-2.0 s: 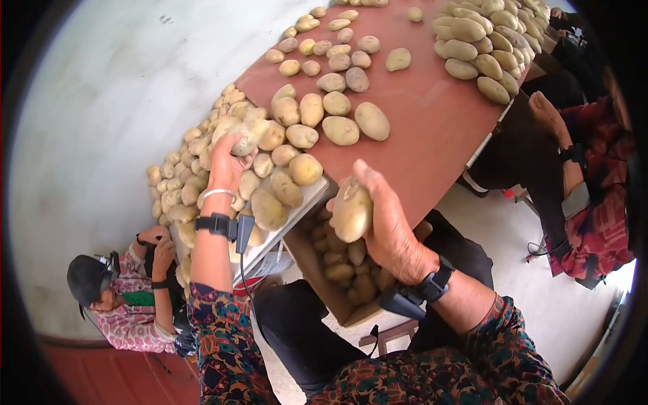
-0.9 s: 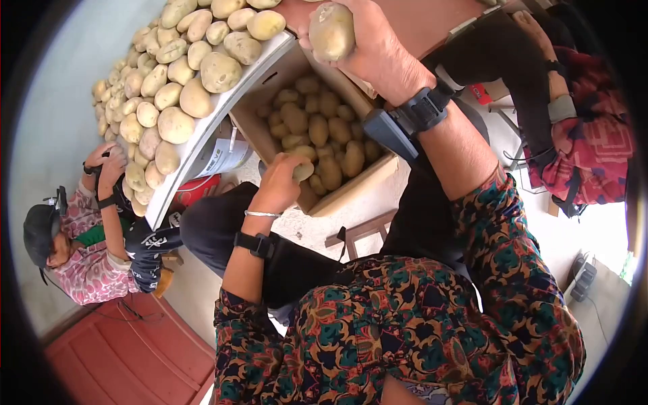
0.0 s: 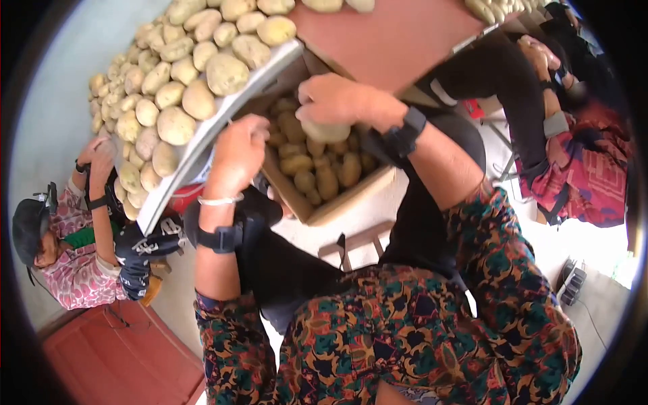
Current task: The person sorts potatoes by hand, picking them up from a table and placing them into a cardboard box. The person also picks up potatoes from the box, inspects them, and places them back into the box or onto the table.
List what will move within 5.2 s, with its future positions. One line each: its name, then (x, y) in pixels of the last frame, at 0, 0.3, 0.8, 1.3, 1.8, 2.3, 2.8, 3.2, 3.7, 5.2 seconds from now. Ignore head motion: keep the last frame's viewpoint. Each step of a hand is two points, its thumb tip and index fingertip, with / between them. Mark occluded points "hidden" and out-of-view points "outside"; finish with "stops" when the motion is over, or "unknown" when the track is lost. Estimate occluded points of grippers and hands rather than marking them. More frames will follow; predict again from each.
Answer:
large pale oval potato: (360, 4) (360, 4) (360, 4) outside (397, 16) (284, 106) (249, 108) (281, 126) (308, 159) hidden
pale oblong potato: (322, 4) (322, 4) (322, 4) (322, 4) (322, 4) (322, 4) (322, 4) (363, 6) (381, 43) (248, 143)
round yellow potato: (276, 30) (276, 30) (276, 30) (276, 30) (276, 30) (276, 30) (276, 30) (276, 30) (276, 30) (264, 36)
left hand: (262, 135)/(264, 124) (283, 105)/(290, 94) (253, 82)/(260, 73) (255, 75)/(263, 66) (272, 73)/(281, 67) (247, 69)/(293, 80) (221, 85)/(258, 91) (283, 112)/(288, 118) (295, 138)/(297, 132) (231, 113)/(250, 109)
right hand: (300, 115)/(309, 105) (305, 56)/(308, 61) (335, 18)/(337, 10) (358, 3)/outside outside/(388, 4) (282, 30)/(294, 24) (315, 5)/outside (348, 6)/(367, 7) (382, 20)/(377, 40) (270, 45)/(265, 27)

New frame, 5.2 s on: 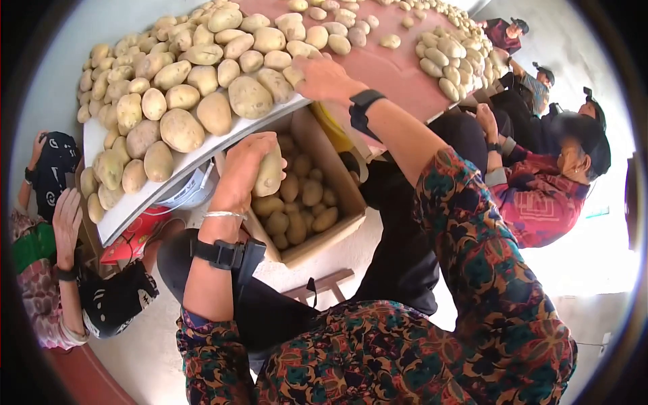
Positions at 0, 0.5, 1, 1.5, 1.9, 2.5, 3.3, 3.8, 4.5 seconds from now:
pale oblong potato: (267, 170) (287, 202) hidden hidden hidden hidden hidden hidden hidden
round yellow potato: (294, 76) (339, 95) (354, 126) (275, 167) (266, 169) (278, 178) hidden hidden hidden
long spotted potato: (274, 85) (274, 85) (274, 85) (274, 85) (287, 79) (358, 136) (273, 171) (260, 173) (292, 193)
large blemished potato: (250, 97) (250, 97) (250, 97) (250, 97) (250, 97) (250, 97) (250, 97) (255, 95) (353, 162)
left hand: (272, 136)/(278, 139) (306, 185)/(298, 174) (305, 133)/(322, 156) (254, 139)/(276, 145) (244, 139)/(268, 146) (277, 155)/(274, 151) (258, 148)/(272, 148) (254, 161)/(254, 157) (299, 189)/(297, 177)
right hand: (301, 86)/(299, 68) (338, 98)/(344, 87) (347, 144)/(356, 128) (296, 117)/(300, 92) (295, 92)/(289, 75) (386, 134)/(362, 132) (291, 171)/(298, 146) (258, 114)/(260, 87) (377, 148)/(357, 149)

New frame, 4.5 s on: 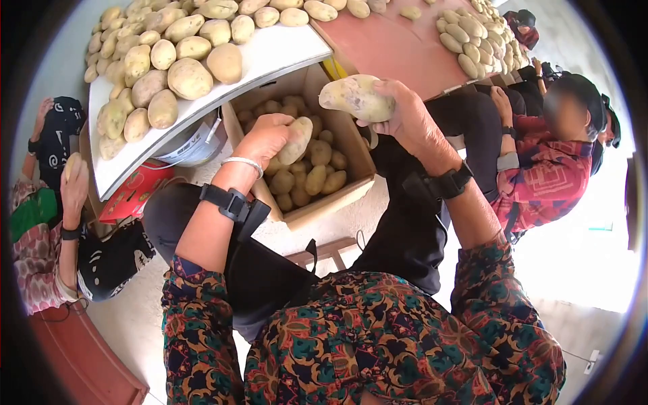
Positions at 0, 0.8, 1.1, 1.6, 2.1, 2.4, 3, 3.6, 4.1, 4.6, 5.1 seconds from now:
large blemished potato: (356, 98) (304, 132) (293, 132) (275, 129) (252, 126) (262, 133) (287, 94) stops
smooth tan potato: (225, 63) (225, 63) (225, 63) (222, 64) (283, 70) (343, 95) (374, 98) (348, 92) hidden hidden hidden
large beige oval potato: (190, 79) (190, 79) (190, 79) (190, 79) (190, 79) (190, 79) (190, 79) (190, 79) (190, 79) (187, 76) (218, 69)
left hand: (302, 131)/(300, 123) (286, 82)/(322, 104) (274, 99)/(295, 112) (245, 98)/(262, 104) (233, 97)/(242, 100) (258, 101)/(264, 104) (260, 87)/(261, 91) (227, 102)/(235, 103) (223, 102)/(230, 102) (182, 109)/(197, 104) (179, 113)/(192, 109)
right hand: (381, 81)/(361, 88) (302, 85)/(321, 98) (281, 69)/(295, 64) (215, 62)/(231, 44) (273, 69)/(287, 68) (345, 79)/(342, 83) (392, 85)/(379, 89) (366, 80)/(359, 84) (285, 97)/(291, 87) (195, 86)/(209, 59) (210, 66)/(224, 59)

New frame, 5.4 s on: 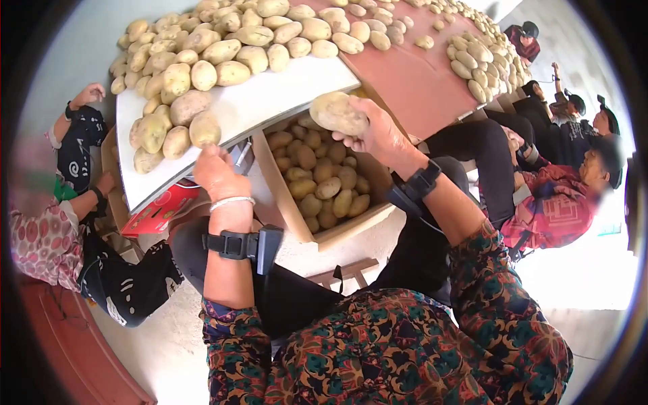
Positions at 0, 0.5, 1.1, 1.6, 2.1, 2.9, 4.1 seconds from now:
large beige oval potato: (338, 114) (327, 146) (335, 187) (335, 187) (335, 187) (335, 187) hidden
medium brownish oval potato: (206, 130) (206, 126) (210, 124) (279, 119) (371, 206) hidden hidden
left hand: (207, 142)/(213, 142) (222, 131)/(206, 131) (227, 122)/(195, 129) (255, 112)/(288, 118) (368, 197)/(362, 226) (248, 150)/(254, 149) (211, 158)/(218, 149)
right hand: (352, 100)/(335, 113) (342, 135)/(332, 147) (359, 177)/(356, 166) (367, 180)/(361, 167) (372, 190)/(367, 194) (359, 190)/(361, 183) (170, 152)/(131, 135)

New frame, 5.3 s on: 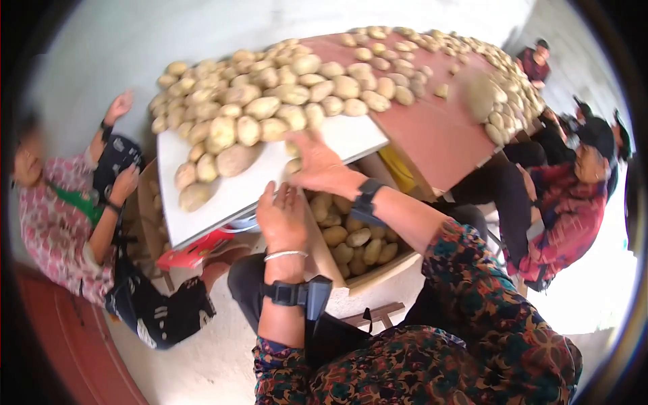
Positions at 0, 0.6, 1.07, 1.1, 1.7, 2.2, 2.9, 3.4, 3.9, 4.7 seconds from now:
small round tan potato: (294, 167) (313, 160) (327, 156) (329, 154) (501, 141) (480, 254) hidden hidden hidden hidden
greenish yellow potato: (292, 148) (325, 135) (313, 147) (310, 146) (302, 154) (360, 229) (375, 233) (417, 250) (423, 245) (427, 248)
pale yellow speckled potato: (222, 133) (222, 133) (222, 133) (222, 133) (222, 133) (222, 133) (222, 133) (222, 133) (223, 129) (278, 163)
left hand: (270, 190)/(274, 183) (294, 171)/(299, 166) (315, 149)/(301, 142) (315, 148)/(301, 140) (303, 143)/(295, 136) (344, 220)/(360, 212) (361, 226)/(367, 220) (342, 200)/(335, 189) (232, 137)/(211, 119) (268, 149)/(294, 150)
right hand: (292, 178)/(291, 137) (329, 147)/(326, 134) (324, 148)/(323, 146) (327, 146)/(325, 145) (513, 133)/(500, 131) (487, 232)/(468, 242) (413, 231)/(387, 247) (425, 226)/(407, 236) (432, 224)/(414, 232) (435, 227)/(419, 234)

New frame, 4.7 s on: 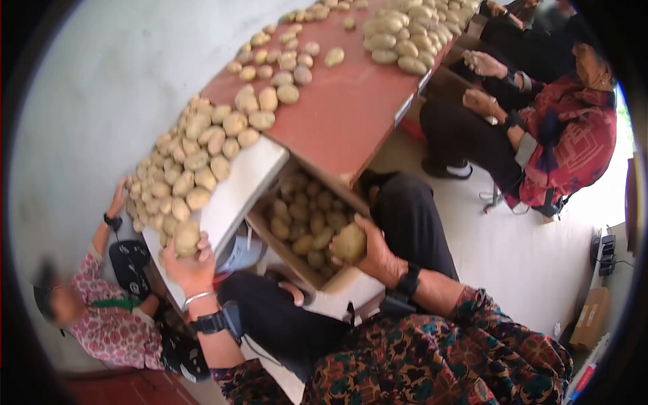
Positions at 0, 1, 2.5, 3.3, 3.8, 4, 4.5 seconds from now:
greenish yellow potato: (349, 243) (335, 258) (342, 272) (340, 241) (321, 255) hidden hidden
pale yellow speckled potato: (186, 238) (285, 262) (317, 269) hidden hidden hidden hidden
left hand: (170, 238)/(190, 224) (289, 260)/(287, 257) (308, 263)/(308, 253) (259, 255)/(259, 247) (253, 256)/(253, 248) (250, 248)/(251, 240) (190, 217)/(187, 212)
right hand: (356, 215)/(343, 228) (328, 237)/(322, 249) (321, 250)/(314, 263) (335, 219)/(326, 231) (325, 246)/(325, 234) (310, 241)/(311, 226) (288, 202)/(289, 196)

